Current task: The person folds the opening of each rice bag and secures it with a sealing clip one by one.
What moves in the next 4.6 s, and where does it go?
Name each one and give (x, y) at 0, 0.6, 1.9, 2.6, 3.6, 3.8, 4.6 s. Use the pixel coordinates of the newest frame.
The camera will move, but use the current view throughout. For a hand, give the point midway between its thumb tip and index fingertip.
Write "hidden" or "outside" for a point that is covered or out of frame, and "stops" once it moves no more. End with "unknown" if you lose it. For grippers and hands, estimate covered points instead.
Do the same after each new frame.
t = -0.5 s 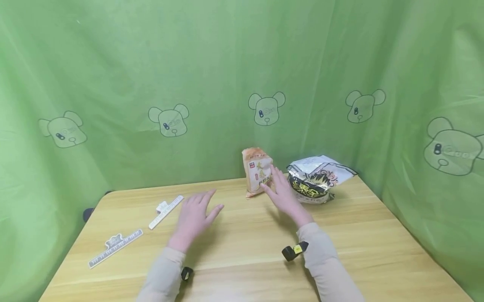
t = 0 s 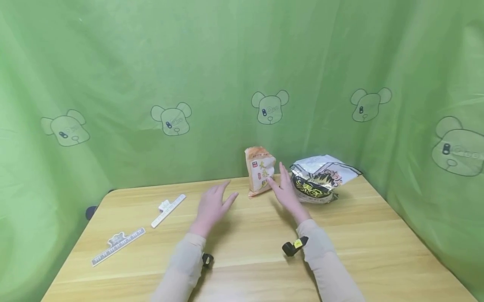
small orange and white rice bag: (260, 170) (260, 170) (257, 171) (251, 175) (244, 187) (243, 191) (236, 204)
left hand: (245, 185) (250, 172) (255, 181) (246, 182) (236, 193) (234, 196) (225, 212)
right hand: (286, 169) (286, 170) (282, 177) (273, 185) (270, 202) (270, 206) unknown

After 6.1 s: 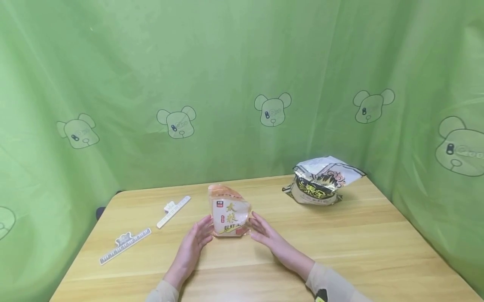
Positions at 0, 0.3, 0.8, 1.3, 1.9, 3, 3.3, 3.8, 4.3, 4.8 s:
small orange and white rice bag: (228, 211) (229, 212) (229, 212) (229, 212) (229, 211) (216, 211) (211, 212) stops
left hand: (215, 219) (213, 212) (208, 190) (210, 173) (229, 181) (215, 186) (210, 188) (218, 186) (223, 190) (223, 191)
right hand: (264, 221) (269, 211) (270, 196) (262, 186) (252, 193) (245, 204) (242, 207) (237, 204) stops

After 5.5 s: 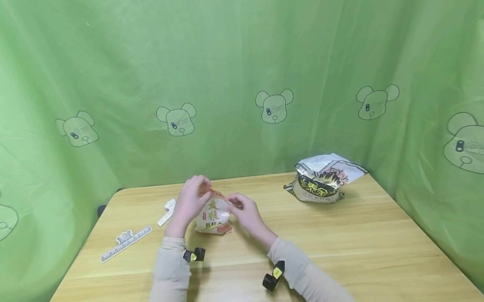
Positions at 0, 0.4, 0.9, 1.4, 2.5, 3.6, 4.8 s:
right hand: (238, 202) (240, 199) (238, 201) (237, 203) (236, 204) (225, 195) (234, 203)

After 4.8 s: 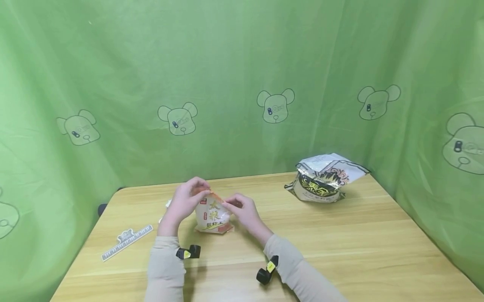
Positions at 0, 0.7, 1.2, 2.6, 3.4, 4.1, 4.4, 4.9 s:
left hand: (222, 188) (223, 189) (213, 180) (188, 202) (186, 206) (186, 202) (186, 201) (184, 194)

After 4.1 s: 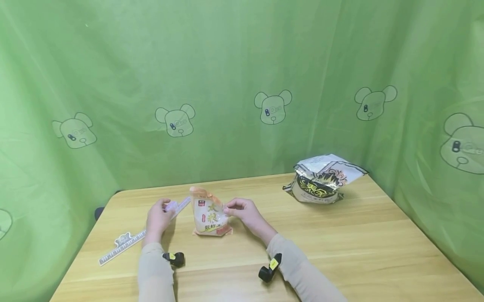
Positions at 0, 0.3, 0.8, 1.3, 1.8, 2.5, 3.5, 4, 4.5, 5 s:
purple and white sealing clip: (175, 209) (175, 208) (171, 201) (172, 188) (172, 178) (184, 176) (193, 182) (196, 185) (201, 186) (204, 187)
left hand: (184, 204) (184, 203) (182, 197) (181, 186) (178, 179) (188, 175) (202, 178) (206, 180) (215, 181) (219, 184)

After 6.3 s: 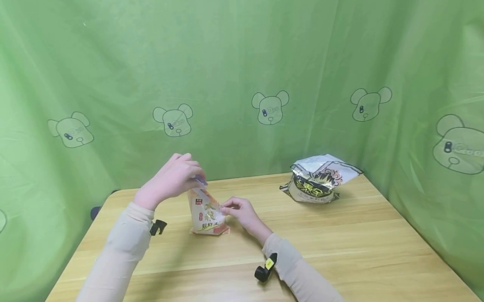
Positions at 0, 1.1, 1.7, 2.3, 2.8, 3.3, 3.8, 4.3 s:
purple and white sealing clip: (202, 186) (208, 190) (211, 193) (214, 196) (216, 197) (217, 200) stops
left hand: (216, 183) (223, 188) (225, 190) (228, 192) (230, 195) stops

